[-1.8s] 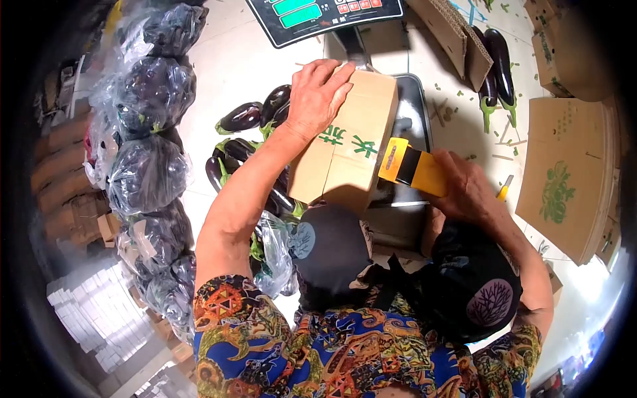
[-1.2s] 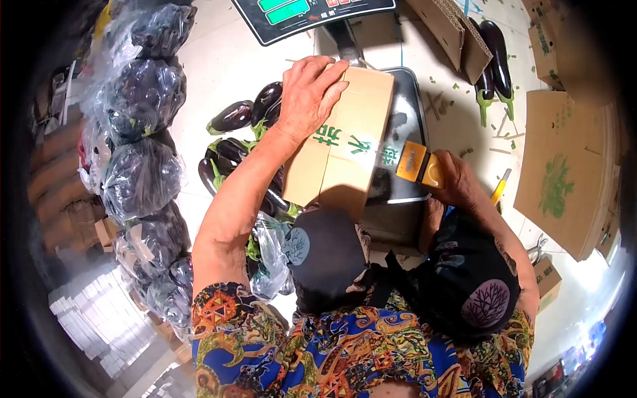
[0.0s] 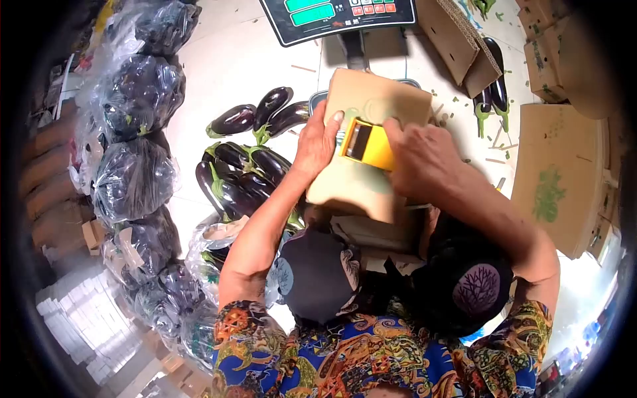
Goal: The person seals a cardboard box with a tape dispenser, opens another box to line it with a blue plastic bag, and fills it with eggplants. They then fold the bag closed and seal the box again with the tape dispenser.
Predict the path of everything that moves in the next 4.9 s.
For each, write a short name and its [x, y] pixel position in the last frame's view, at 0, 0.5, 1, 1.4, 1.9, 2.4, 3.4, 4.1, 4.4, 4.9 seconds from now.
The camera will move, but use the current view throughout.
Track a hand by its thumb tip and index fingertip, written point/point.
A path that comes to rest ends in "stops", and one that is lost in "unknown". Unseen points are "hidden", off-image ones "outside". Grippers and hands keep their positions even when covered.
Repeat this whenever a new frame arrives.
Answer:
cardboard box with green lettering: [370, 144] [367, 144] [373, 155] [375, 150] [341, 144] [340, 143] [424, 158] [361, 174] [356, 169] [377, 157]
yellow tape dispenser: [369, 143] [450, 171] [437, 165] [386, 148] [401, 158] [453, 182] [504, 147] [382, 129] [398, 127] [471, 167]
left hand: [338, 114]/[327, 101] [331, 111]/[324, 106] [327, 115]/[352, 125] [347, 103]/[347, 98] [310, 105]/[310, 106] [306, 103]/[304, 105] [419, 181]/[437, 142] [304, 185]/[316, 199] [309, 183]/[324, 185] [311, 124]/[310, 113]
right hand: [404, 158]/[401, 139] [456, 189]/[464, 163] [451, 185]/[459, 158] [415, 165]/[416, 144] [425, 181]/[429, 157] [458, 197]/[466, 174] [514, 135]/[504, 121] [377, 113]/[374, 112] [394, 114]/[387, 106] [483, 159]/[466, 137]

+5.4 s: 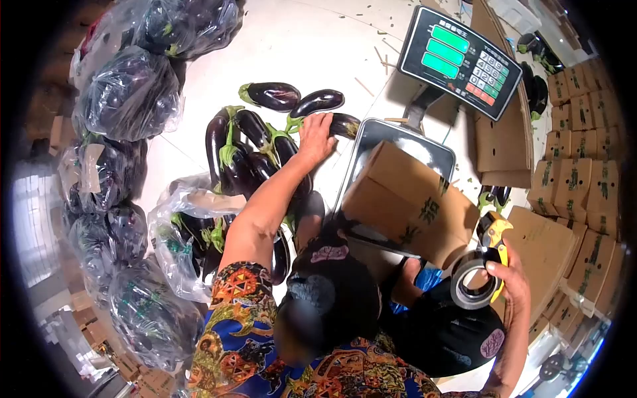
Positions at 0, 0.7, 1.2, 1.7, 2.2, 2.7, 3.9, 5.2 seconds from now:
yellow tape dispenser: [482, 264] [477, 242] [471, 223] [452, 215] [446, 215] [431, 205] [435, 207] [472, 244]
long purple eggplant: [332, 124] [304, 85] [303, 92] stops
small purple eggplant: [317, 102] [280, 88] stops
plump purple eggplant: [271, 97] [245, 88] stops
left hand: [332, 140]/[330, 114] [312, 105]/[305, 101] [458, 187]/[456, 212] [427, 183]/[425, 197] [312, 134]/[314, 144] [343, 155]/[344, 165] [370, 141]/[368, 136] [407, 146]/[394, 131]
right hand: [490, 265]/[487, 241] [482, 256]/[486, 215] [457, 249]/[483, 214] [444, 244]/[473, 212] [445, 242]/[466, 213] [438, 227]/[453, 204] [434, 231]/[451, 205] [465, 259]/[484, 249]

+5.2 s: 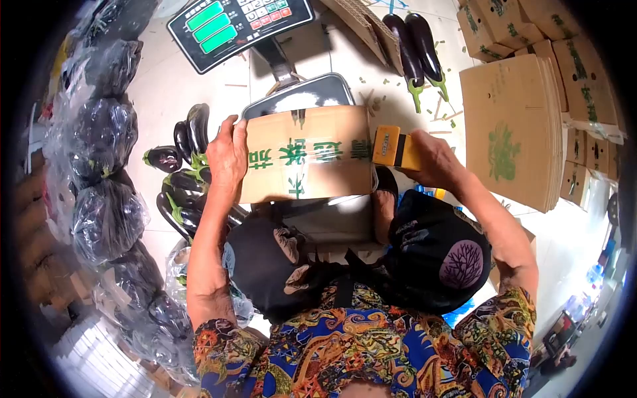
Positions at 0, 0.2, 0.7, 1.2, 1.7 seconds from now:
cardboard box with green lettering: [305, 154] [300, 155] [300, 155] [302, 156] [336, 155]
yellow tape dispenser: [395, 148] [389, 152] [400, 155] [404, 144] [443, 136]
left hand: [242, 121]/[235, 116] [240, 120]/[234, 114] [242, 119]/[235, 114] [229, 118]/[235, 111] [253, 116]/[282, 110]
right hand: [403, 167]/[413, 143] [385, 172]/[396, 146] [413, 167]/[415, 150] [409, 159]/[415, 138] [418, 104]/[391, 101]

